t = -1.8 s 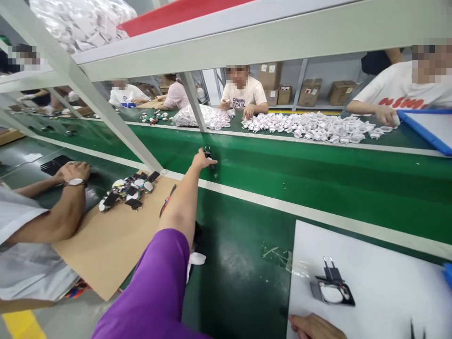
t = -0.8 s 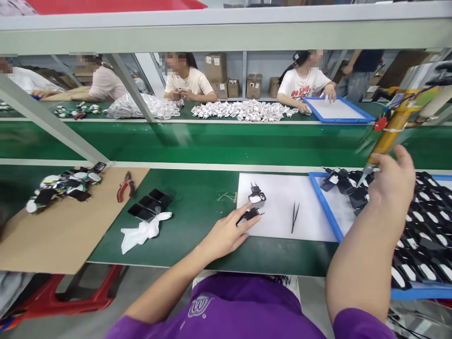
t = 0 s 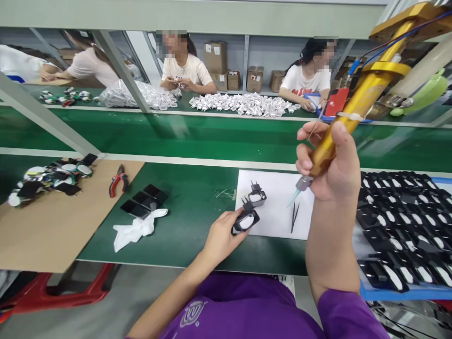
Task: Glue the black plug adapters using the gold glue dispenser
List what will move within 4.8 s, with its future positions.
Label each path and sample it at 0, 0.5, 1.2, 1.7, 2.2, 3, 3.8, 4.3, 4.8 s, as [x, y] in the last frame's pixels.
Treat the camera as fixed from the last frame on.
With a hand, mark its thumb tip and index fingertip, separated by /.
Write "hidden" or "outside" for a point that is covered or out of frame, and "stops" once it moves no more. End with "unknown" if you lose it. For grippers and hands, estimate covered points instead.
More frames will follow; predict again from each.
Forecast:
black plug adapter: [245, 220] [271, 217] [274, 216] [286, 213] [275, 207] [274, 211] [241, 183] [245, 188] [245, 189]
gold glue dispenser: [350, 115] [370, 111] [372, 112] [373, 113] [366, 118] [377, 113] [383, 131] [392, 129] [410, 116]
left hand: [246, 228]/[246, 209] [274, 226]/[272, 204] [279, 225]/[275, 207] [290, 222]/[283, 206] [282, 217]/[276, 201] [279, 220]/[276, 200] [247, 188]/[245, 181] [244, 196]/[249, 183] [252, 208]/[246, 183]
right hand: [341, 121]/[308, 130] [343, 127]/[307, 144] [339, 128]/[307, 141] [339, 127]/[313, 154] [344, 130]/[310, 138] [348, 128]/[313, 146] [338, 154]/[381, 136] [334, 170]/[384, 156] [263, 204]/[263, 190]

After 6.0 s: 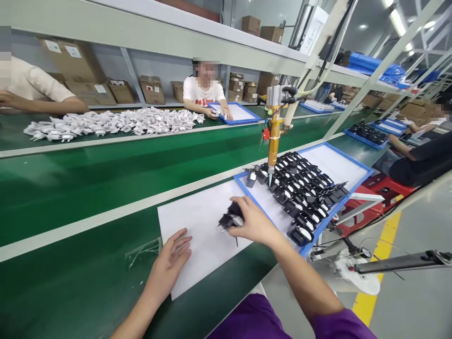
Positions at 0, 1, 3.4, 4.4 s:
black plug adapter: [235, 211] [259, 183] hidden hidden
black plug adapter: [227, 221] [253, 190] hidden hidden
black plug adapter: hidden hidden outside [70, 185]
left hand: [189, 246]/[186, 230] [190, 249]/[192, 233] [2, 236]/outside [102, 191]/[100, 192]
right hand: [231, 230]/[229, 200] [256, 195]/[259, 177] outside [177, 271]/[160, 268]

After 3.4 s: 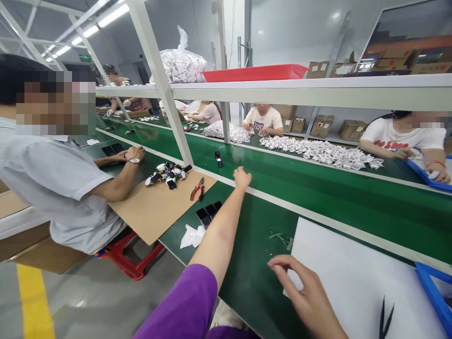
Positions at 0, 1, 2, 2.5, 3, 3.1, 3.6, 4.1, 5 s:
black plug adapter: [219, 159] [282, 164] [328, 242] stops
left hand: [253, 172]/[247, 168] [288, 175]/[284, 175] unknown
right hand: [277, 278]/[268, 276] [312, 264]/[304, 248] unknown

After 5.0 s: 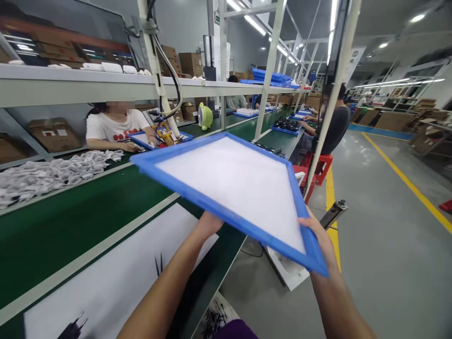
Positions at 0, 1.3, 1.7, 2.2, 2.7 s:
empty blue tray with white liner: [233, 188] [195, 234] [194, 224] [192, 224] [211, 202]
left hand: [235, 205]/[236, 193] [166, 268]/[155, 246] [173, 251]/[147, 229] [174, 247]/[149, 227] [193, 221]/[172, 209]
right hand: [298, 217]/[296, 199] [230, 264]/[249, 245] [223, 252]/[241, 238] [219, 251]/[239, 238] [233, 224]/[248, 217]

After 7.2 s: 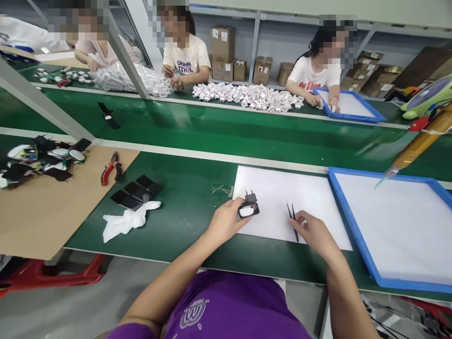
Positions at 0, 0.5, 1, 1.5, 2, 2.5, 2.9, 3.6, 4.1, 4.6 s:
black plug adapter: [247, 207] [239, 217] [252, 210] [265, 205] [267, 209] [277, 207] [281, 202] [248, 208] [247, 215] [249, 219]
gold glue dispenser: [418, 146] [418, 146] [405, 131] [385, 112] [395, 113] [400, 95] [406, 90] [397, 141] [324, 171] [324, 171]
black tweezers: [293, 221] [295, 211] [295, 211] [295, 211] [295, 211] [295, 211] [295, 211] [295, 211] [295, 211] [272, 187]
left hand: [248, 216]/[245, 206] [246, 215]/[243, 204] [259, 214]/[253, 205] [277, 213]/[272, 200] [281, 215]/[279, 197] [286, 216]/[280, 200] [292, 214]/[281, 198] [252, 217]/[248, 199] [254, 221]/[251, 201] [252, 220]/[253, 200]
right hand: [290, 219]/[296, 225] [353, 188]/[359, 184] [407, 128]/[384, 130] [345, 118]/[322, 135] [347, 118]/[326, 143] [340, 110]/[313, 127] [343, 109]/[316, 136] [354, 163]/[409, 143] [289, 207]/[295, 208] [272, 201]/[272, 195]

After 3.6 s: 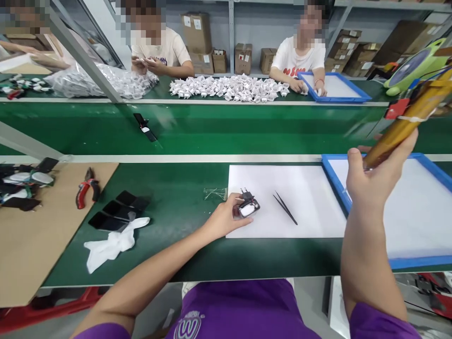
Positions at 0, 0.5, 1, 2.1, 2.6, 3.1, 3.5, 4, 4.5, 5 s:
gold glue dispenser: [406, 124] [323, 165] stops
black tweezers: [285, 208] [285, 208] [279, 197] [270, 213] [267, 214] [267, 210] [267, 206] [262, 207] [255, 191] [255, 191]
left hand: [251, 219]/[244, 201] [253, 223]/[248, 201] [252, 223]/[249, 201] [253, 223]/[250, 202] [253, 223]/[251, 203] [253, 222]/[250, 203] [253, 222]/[251, 202] [251, 222]/[252, 201] [252, 226]/[251, 207] [251, 225]/[250, 200]
right hand: [353, 151]/[410, 122] [288, 202]/[294, 202] [270, 201]/[269, 195] [260, 212]/[253, 210] [259, 214]/[254, 213] [262, 211]/[255, 209] [259, 209]/[252, 208] [261, 214]/[255, 211] [270, 193]/[259, 188] [254, 210]/[250, 203]

